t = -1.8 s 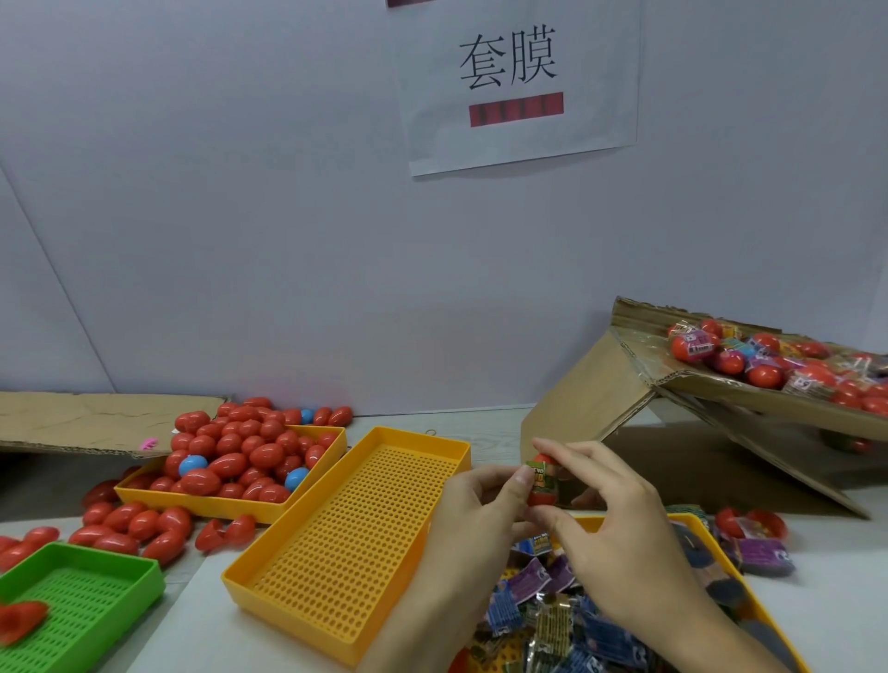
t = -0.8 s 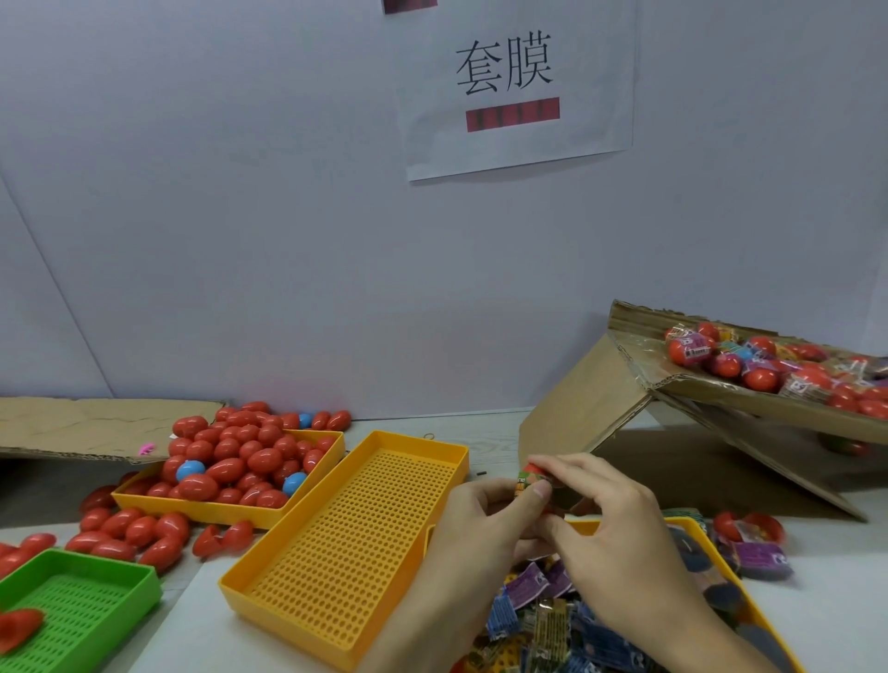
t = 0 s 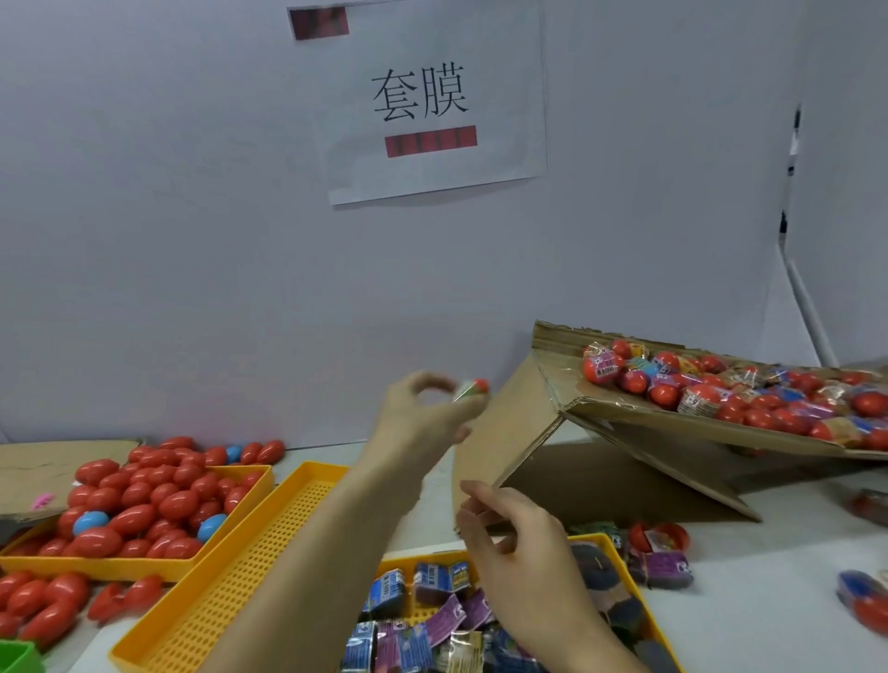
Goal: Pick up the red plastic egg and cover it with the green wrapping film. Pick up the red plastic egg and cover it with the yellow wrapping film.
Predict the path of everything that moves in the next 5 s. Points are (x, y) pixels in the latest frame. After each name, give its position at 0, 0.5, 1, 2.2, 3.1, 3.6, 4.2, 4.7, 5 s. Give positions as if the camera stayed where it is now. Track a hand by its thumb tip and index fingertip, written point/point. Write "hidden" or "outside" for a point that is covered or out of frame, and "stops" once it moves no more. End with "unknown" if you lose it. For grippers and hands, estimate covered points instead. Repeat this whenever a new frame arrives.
red plastic egg: (271, 452) (271, 452) hidden hidden (365, 555) (351, 536) (405, 546) (395, 543) (401, 557)
left hand: (490, 396)/(466, 392) (505, 367)/(511, 365) (271, 437)/(272, 432) (307, 389)/(297, 417) (383, 540)/(399, 539) (368, 535)/(391, 524) (433, 543)/(433, 530) (423, 535)/(416, 577) (435, 548)/(444, 571)
right hand: (457, 505)/(455, 470) (454, 512)/(441, 493) (441, 538)/(419, 517) (457, 525)/(437, 522) (435, 606)/(425, 610) (448, 648)/(436, 642) outside/(433, 657) (436, 586)/(433, 608) (446, 550)/(448, 593)

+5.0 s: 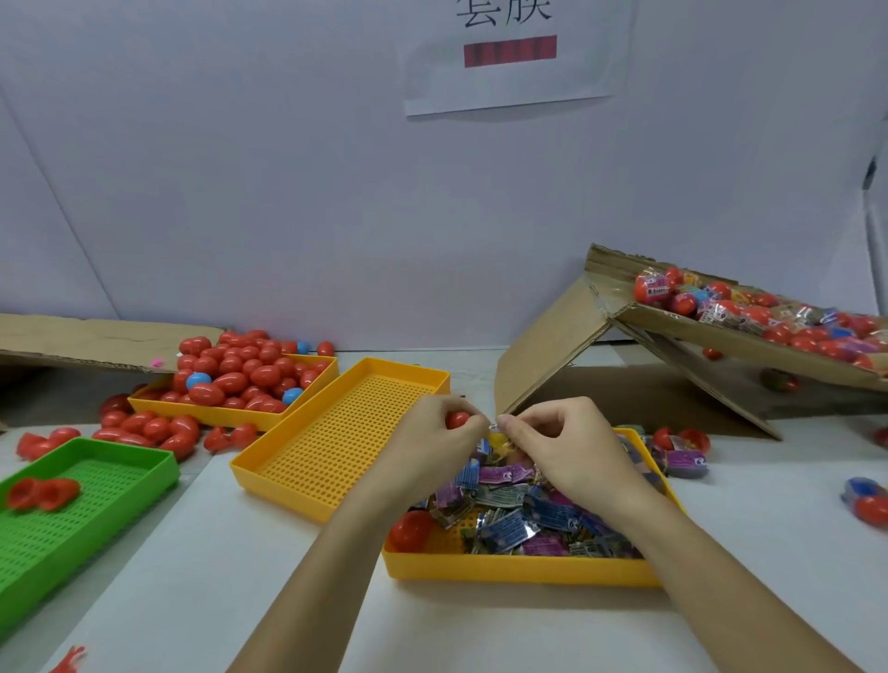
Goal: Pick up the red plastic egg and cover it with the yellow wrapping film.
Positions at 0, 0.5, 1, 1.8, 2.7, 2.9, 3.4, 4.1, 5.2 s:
red plastic egg: (458, 419) (454, 423) (448, 416) (442, 407) (443, 411) (441, 410) (443, 414) (448, 417) (473, 409)
yellow wrapping film: (498, 436) (497, 433) (494, 422) (494, 412) (493, 415) (487, 414) (493, 414) (500, 416) (517, 403)
left hand: (488, 413)/(495, 431) (500, 416)/(491, 438) (499, 411)/(489, 430) (491, 408)/(489, 411) (488, 403)/(485, 404) (485, 402)/(481, 404) (490, 404)/(487, 406) (490, 408)/(498, 412) (498, 407)/(497, 396)
right hand: (499, 413)/(497, 445) (503, 407)/(496, 431) (504, 420)/(492, 423) (511, 418)/(498, 426) (504, 396)/(491, 411) (490, 407)/(483, 419) (501, 408)/(494, 411) (513, 402)/(504, 405) (527, 390)/(521, 389)

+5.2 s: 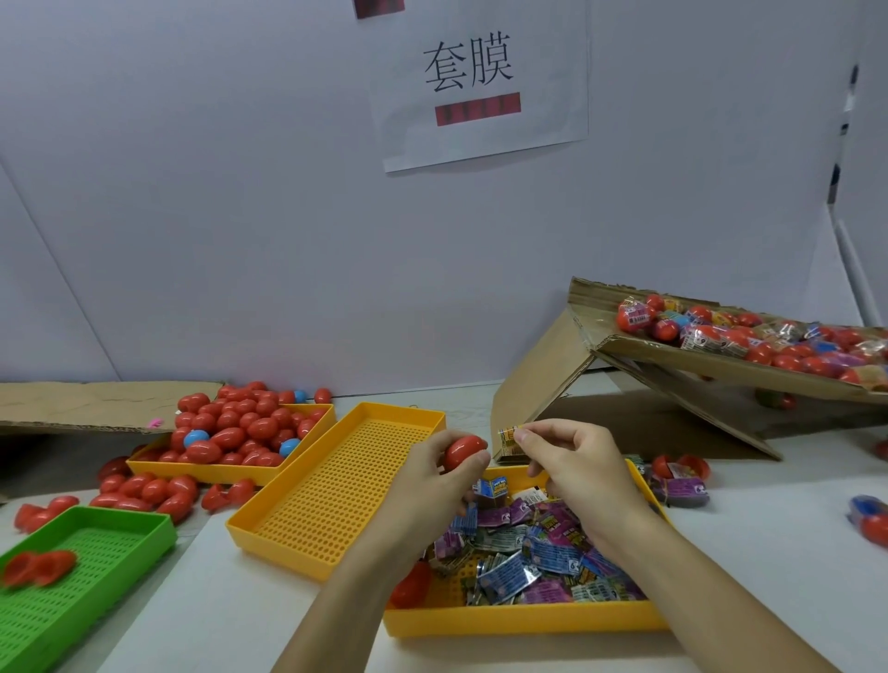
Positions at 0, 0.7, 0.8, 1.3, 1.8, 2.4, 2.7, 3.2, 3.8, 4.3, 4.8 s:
red plastic egg: (465, 451) (467, 446) (465, 445) (450, 444) (463, 447) (463, 439) (466, 434) (445, 432) (420, 436) (458, 436) (475, 445)
left hand: (489, 448)/(488, 437) (493, 464)/(473, 426) (487, 465)/(471, 425) (442, 470)/(468, 440) (493, 454)/(470, 430) (495, 451)/(459, 422) (487, 440)/(467, 417) (438, 423)/(462, 424) (413, 435)/(448, 430) (478, 450)/(465, 419) (480, 442)/(493, 432)

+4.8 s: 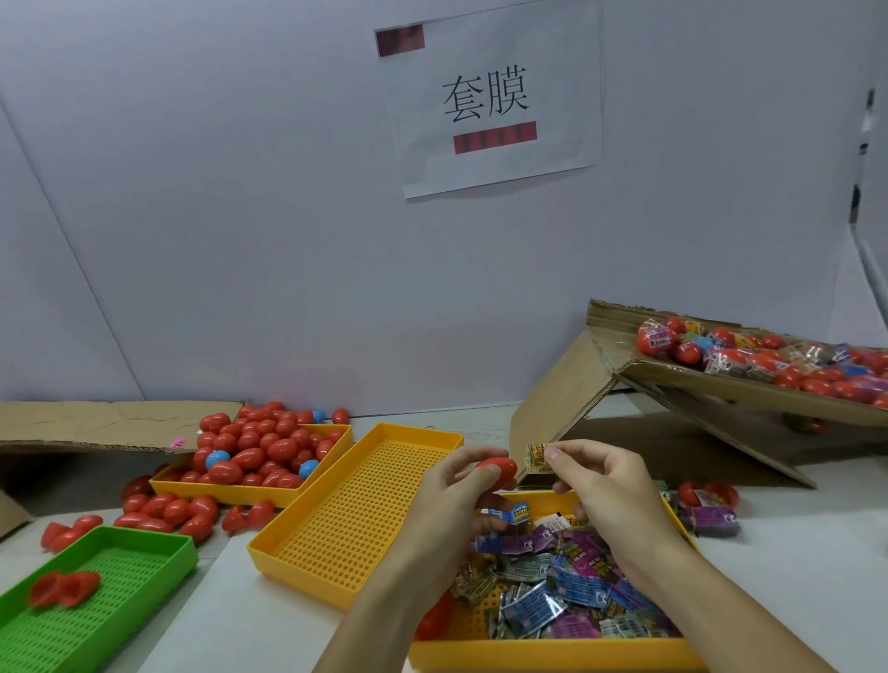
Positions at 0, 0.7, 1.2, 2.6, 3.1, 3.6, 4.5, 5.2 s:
yellow wrapping film: (540, 458) (526, 466) (518, 472) (521, 469) (521, 469) (517, 475) (512, 460) (519, 468)
left hand: (502, 467)/(516, 457) (504, 475)/(508, 463) (506, 480)/(498, 458) (535, 490)/(515, 463) (535, 494)/(513, 469) (536, 497)/(513, 465) (517, 467)/(504, 458) (509, 459)/(507, 467)
right hand: (547, 444)/(541, 446) (533, 456)/(525, 455) (527, 467)/(519, 458) (528, 460)/(522, 460) (527, 459)/(521, 461) (524, 467)/(515, 470) (490, 496)/(507, 446) (484, 494)/(508, 450)

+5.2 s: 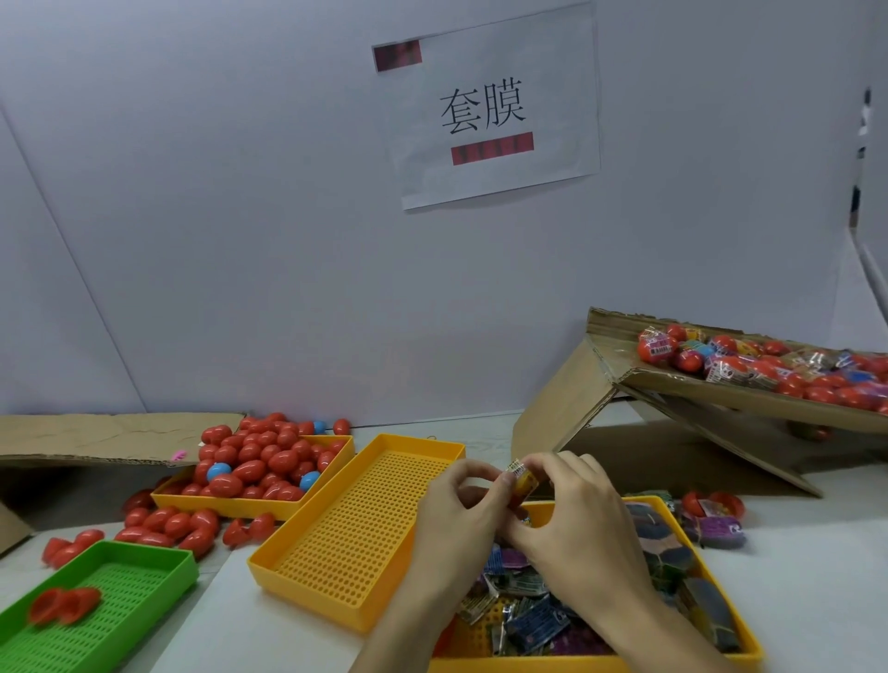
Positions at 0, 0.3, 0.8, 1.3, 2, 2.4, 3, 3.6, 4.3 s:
left hand: (510, 471)/(508, 479) (496, 459)/(528, 481) (495, 462)/(526, 487) (509, 467)/(533, 491) (524, 477)/(530, 490) (532, 485)/(533, 517) (522, 468)/(542, 496) (498, 462)/(536, 476) (499, 466)/(535, 483)
right hand: (485, 507)/(509, 462) (484, 513)/(497, 464) (487, 508)/(500, 462) (494, 510)/(496, 464) (499, 512)/(497, 452) (503, 523)/(498, 452) (507, 511)/(503, 449) (504, 507)/(501, 449) (497, 504)/(502, 441)

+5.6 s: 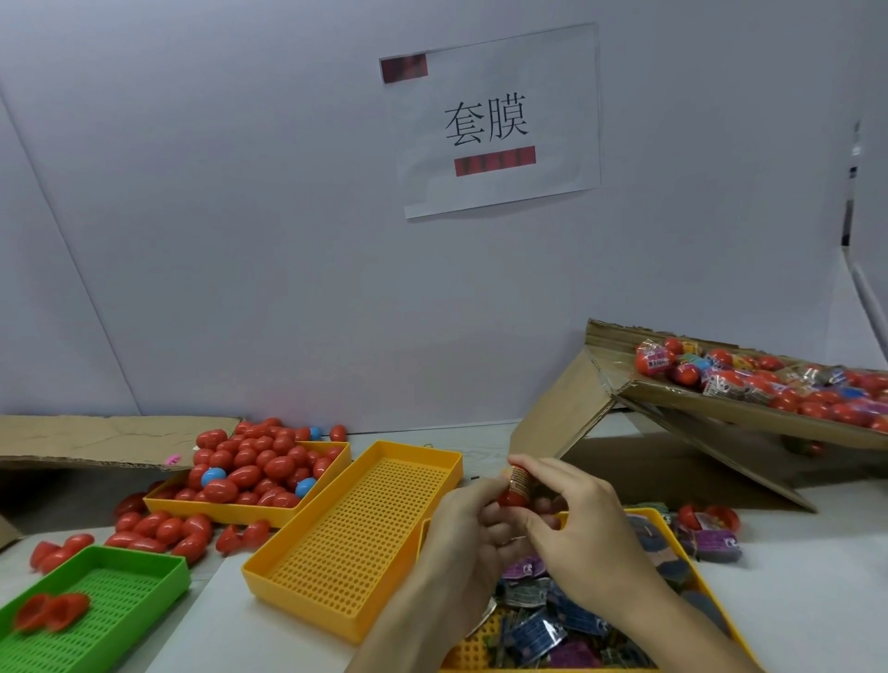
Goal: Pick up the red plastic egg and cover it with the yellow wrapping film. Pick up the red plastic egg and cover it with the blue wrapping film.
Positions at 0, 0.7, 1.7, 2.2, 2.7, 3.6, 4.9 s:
red plastic egg: (337, 433) (337, 433) (339, 413) hidden hidden (426, 469) (443, 476)
left hand: (512, 483)/(534, 496) (530, 414)/(521, 416) (341, 422)/(340, 421) unknown
right hand: (504, 503)/(504, 447) (511, 493)/(506, 460) (494, 496)/(475, 484) unknown

